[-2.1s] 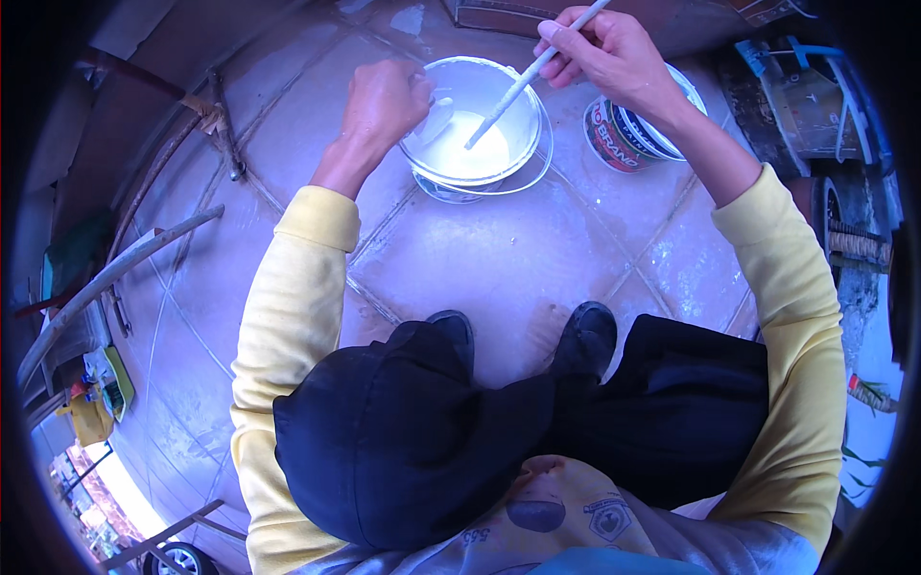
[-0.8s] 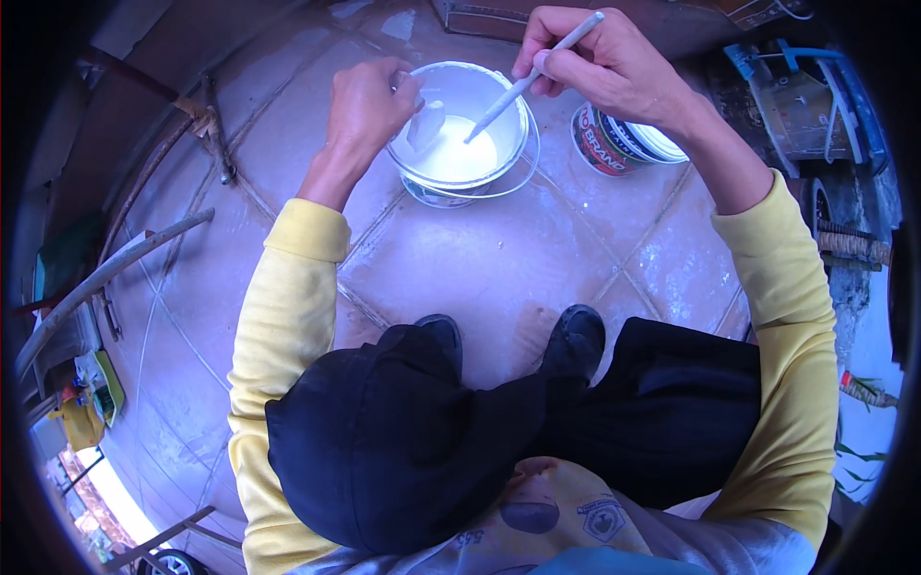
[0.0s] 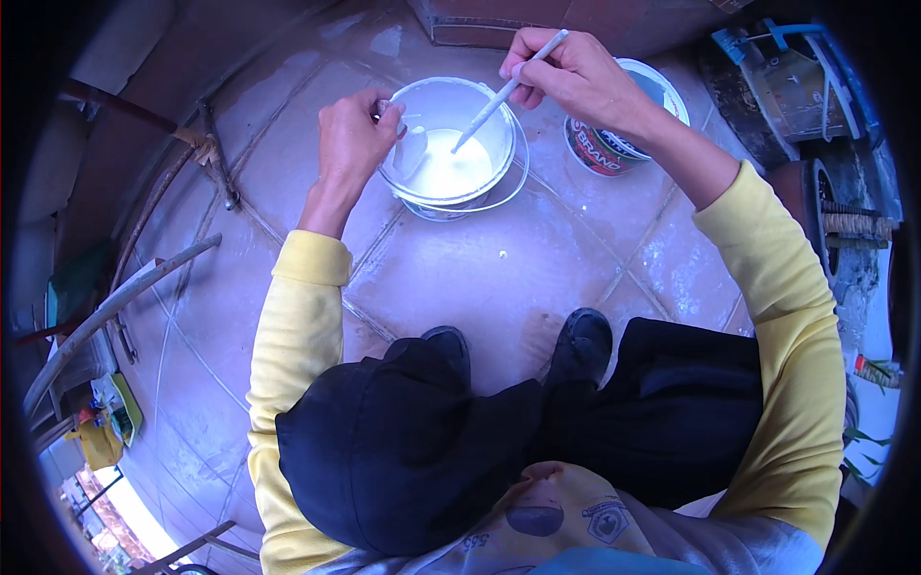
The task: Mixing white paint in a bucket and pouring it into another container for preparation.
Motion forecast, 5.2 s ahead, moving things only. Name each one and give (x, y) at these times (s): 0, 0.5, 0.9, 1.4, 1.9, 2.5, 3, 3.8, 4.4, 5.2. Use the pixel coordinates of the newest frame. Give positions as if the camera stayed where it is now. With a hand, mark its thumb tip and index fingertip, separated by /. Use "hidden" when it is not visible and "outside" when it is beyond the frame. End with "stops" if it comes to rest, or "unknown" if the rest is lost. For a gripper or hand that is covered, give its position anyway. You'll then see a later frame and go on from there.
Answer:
long white stirring stick: (508, 91) (499, 108) (521, 86) (525, 89) (495, 106) (479, 104) (447, 117) (503, 105) stops
paint-covered paintbrush: (409, 145) (422, 149) (430, 110) (428, 92) (430, 124) (434, 120) (420, 121) (411, 134) (423, 134) (423, 134)
left hand: (397, 107)/(387, 98) (415, 127)/(407, 116) (391, 75)/(379, 70) (369, 43)/(352, 38) (403, 93)/(392, 86) (417, 99)/(408, 87) (410, 108)/(404, 98) (396, 92)/(378, 76) outside outside
right hand: (520, 65)/(517, 82) (493, 85)/(497, 95) (507, 56)/(513, 69) (512, 41)/(517, 58) (488, 88)/(493, 92) (465, 102)/(462, 105) (438, 126)/(435, 124) (505, 71)/(517, 47) unknown

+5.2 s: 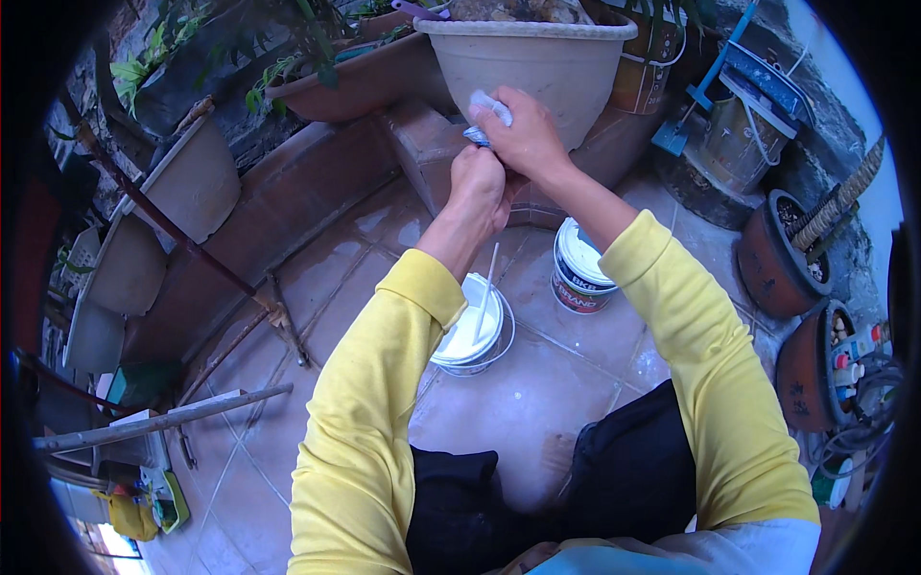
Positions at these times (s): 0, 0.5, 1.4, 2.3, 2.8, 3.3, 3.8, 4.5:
open green bucket of white paint: (469, 328) (469, 328) (469, 328) (469, 328) (469, 328) (469, 328) (469, 328) (434, 275)
long white stirring stick: (486, 292) (486, 292) (486, 292) (486, 292) (486, 292) (486, 292) (486, 292) (466, 263)
paint-covered paintbrush: (439, 319) (439, 319) (439, 319) (439, 319) (439, 319) (439, 319) (439, 319) (425, 295)
crumpled white-grey rag: (486, 115) (491, 197) (449, 191) (512, 233) (554, 263) (390, 192) (368, 299) (367, 302)
left hand: (492, 137)/(503, 136) (378, 147)/(427, 126) (485, 236)/(508, 212) (490, 179)/(529, 167) (528, 226)/(543, 228) (409, 181)/(399, 181) (384, 288)/(368, 288) (369, 281)/(366, 296)
right hand: (475, 108)/(492, 107) (497, 170)/(491, 184) (459, 185)/(469, 180) (518, 111)/(453, 117) (489, 171)/(482, 126) (468, 237)/(459, 228) (518, 331)/(529, 337) (466, 294)/(461, 298)

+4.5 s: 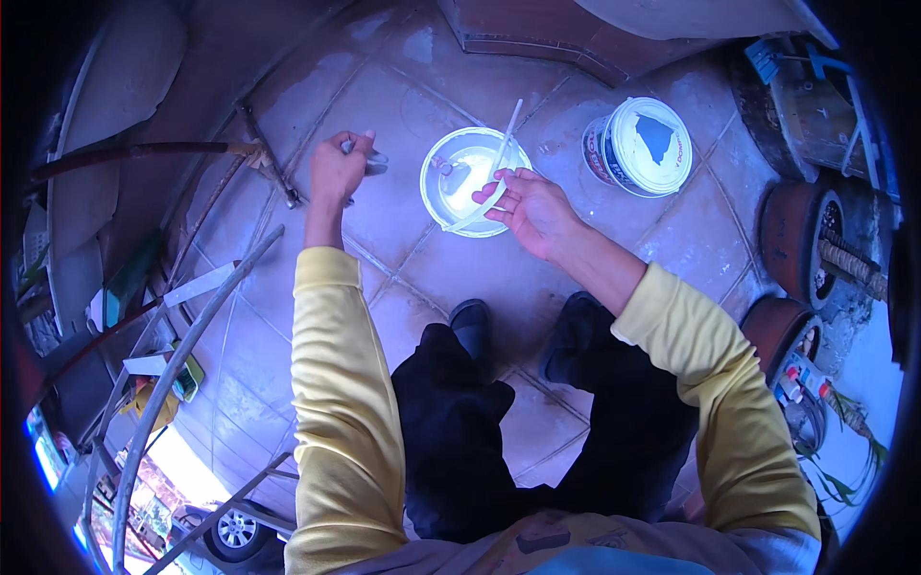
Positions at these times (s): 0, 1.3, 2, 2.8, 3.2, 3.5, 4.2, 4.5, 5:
open green bucket of white paint: (473, 181) outside outside outside outside outside outside outside (709, 556)
lidded paint bucket with printed label: (640, 147) (640, 147) (640, 147) (690, 199) (731, 430) (730, 505) (769, 482) (768, 478) (767, 486)
long white stirring stick: (505, 141) outside outside outside outside outside outside outside hidden
paint-covered paintbrush: (449, 171) hidden hidden hidden hidden hidden hidden hidden (713, 552)
crumpled white-grey rag: (370, 158) (318, 506) (580, 246) (674, 236) (709, 449) (739, 498) (760, 484) stops
left hand: (373, 136)/(368, 150) (402, 488)/(354, 457) (601, 223)/(589, 229) (697, 205)/(692, 216) (738, 427)/(730, 428) (750, 491)/(745, 495) (770, 479)/(768, 479) stops
right hand: (499, 178)/(492, 179) outside outside outside outside outside outside outside (695, 569)/(691, 565)

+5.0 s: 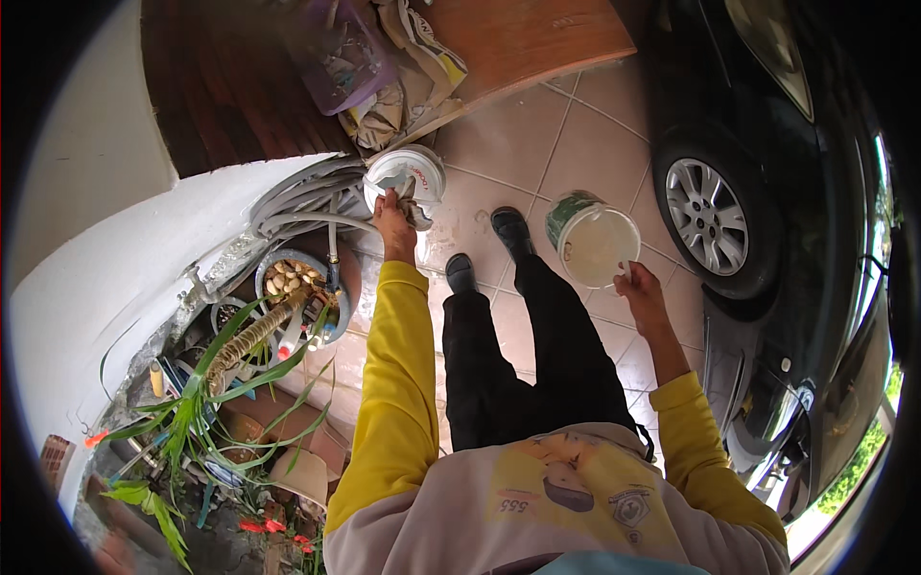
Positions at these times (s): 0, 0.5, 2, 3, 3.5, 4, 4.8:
open green bucket of white paint: (593, 240) (542, 233) (442, 238) (417, 259) stops
lidded paint bucket with printed label: (403, 185) (405, 189) (366, 218) stops
paint-covered paintbrush: (570, 253) (527, 255) (443, 259) (431, 264) stops
crumpled white-grey rag: (413, 208) (441, 241) (410, 316) (351, 307) (323, 302) (329, 295) (308, 284)
black spray nozzle on grey hose: (331, 283) (331, 283) (331, 283) (348, 295) (339, 279) (327, 276) (324, 284)
left hand: (389, 187)/(394, 189) (404, 227)/(427, 216) (390, 315)/(400, 302) (323, 316)/(326, 306) (322, 291)/(317, 289) (310, 291)/(308, 286) (300, 287)/(302, 280)
right hand: (617, 276)/(618, 266) (567, 270)/(567, 251) (458, 246)/(457, 240) (358, 288)/(336, 289) (187, 299)/(183, 281) (272, 292)/(246, 291) (337, 287)/(322, 277)

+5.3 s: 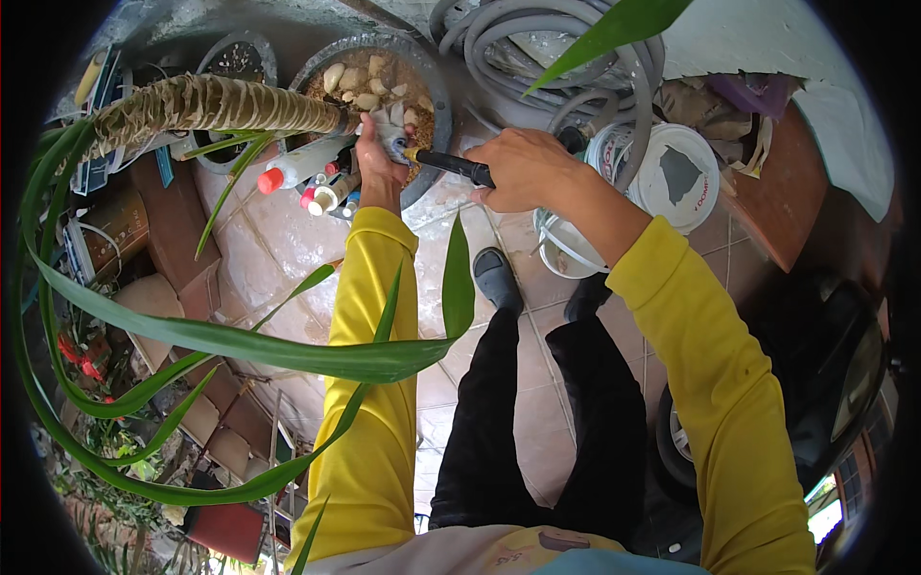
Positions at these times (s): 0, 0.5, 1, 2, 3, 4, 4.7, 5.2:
crumpled white-grey rag: (391, 137) (384, 130) (400, 122) (397, 140) (385, 143) (370, 129) (385, 144) (398, 143)
black spray nozzle on grey hose: (459, 167) (451, 167) (453, 170) (451, 165) (450, 165) (432, 167) (424, 169) (414, 176)
left hand: (377, 113)/(392, 105) (378, 103)/(391, 112) (400, 131)/(395, 123) (382, 122)/(397, 115) (369, 107)/(379, 110) (361, 114)/(372, 113) (351, 128)/(377, 123) (378, 126)/(375, 123)
right hand: (484, 196)/(485, 172) (480, 192)/(478, 170) (488, 192)/(483, 171) (486, 189)/(480, 164) (488, 197)/(478, 167) (471, 196)/(466, 172) (459, 196)/(456, 173) (449, 203)/(446, 189)

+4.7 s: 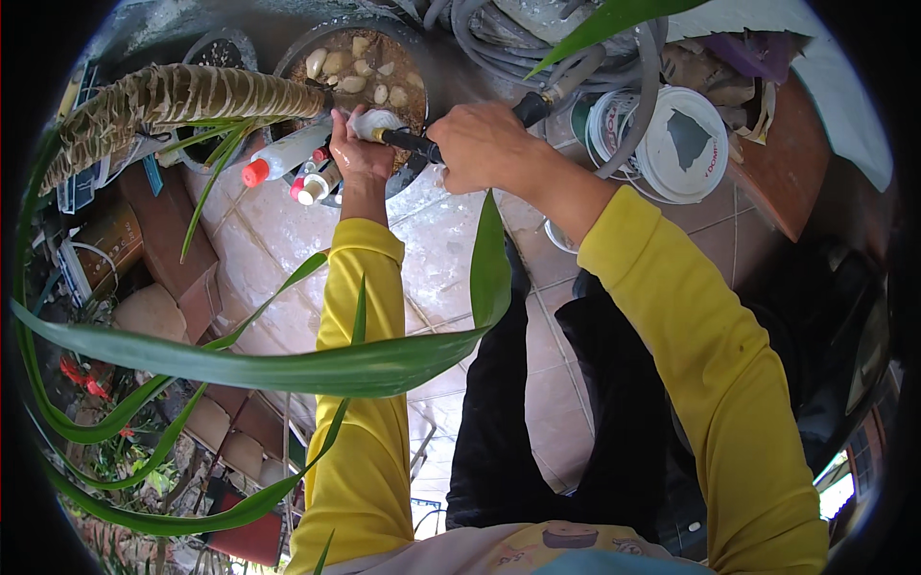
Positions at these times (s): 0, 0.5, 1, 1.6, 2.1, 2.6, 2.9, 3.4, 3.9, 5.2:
crumpled white-grey rag: (374, 125) (389, 123) (399, 122) (415, 121) (412, 118) (409, 115) (408, 114) (412, 113) (381, 156) (373, 150)
black spray nozzle on grey hose: (417, 145) (406, 153) (406, 149) (501, 153) (513, 147) (526, 140) (501, 153) (503, 149) (427, 144) (447, 136)
left hand: (337, 111)/(365, 105) (366, 107)/(362, 105) (368, 111)/(384, 109) (375, 120)/(390, 115) (394, 109)/(409, 98) (370, 106)/(380, 97) (377, 110)/(387, 103) (373, 109)/(381, 105) (353, 163)/(360, 171) (328, 158)/(317, 143)
right hand: (457, 171)/(452, 147) (446, 179)/(443, 165) (425, 159)/(410, 115) unknown

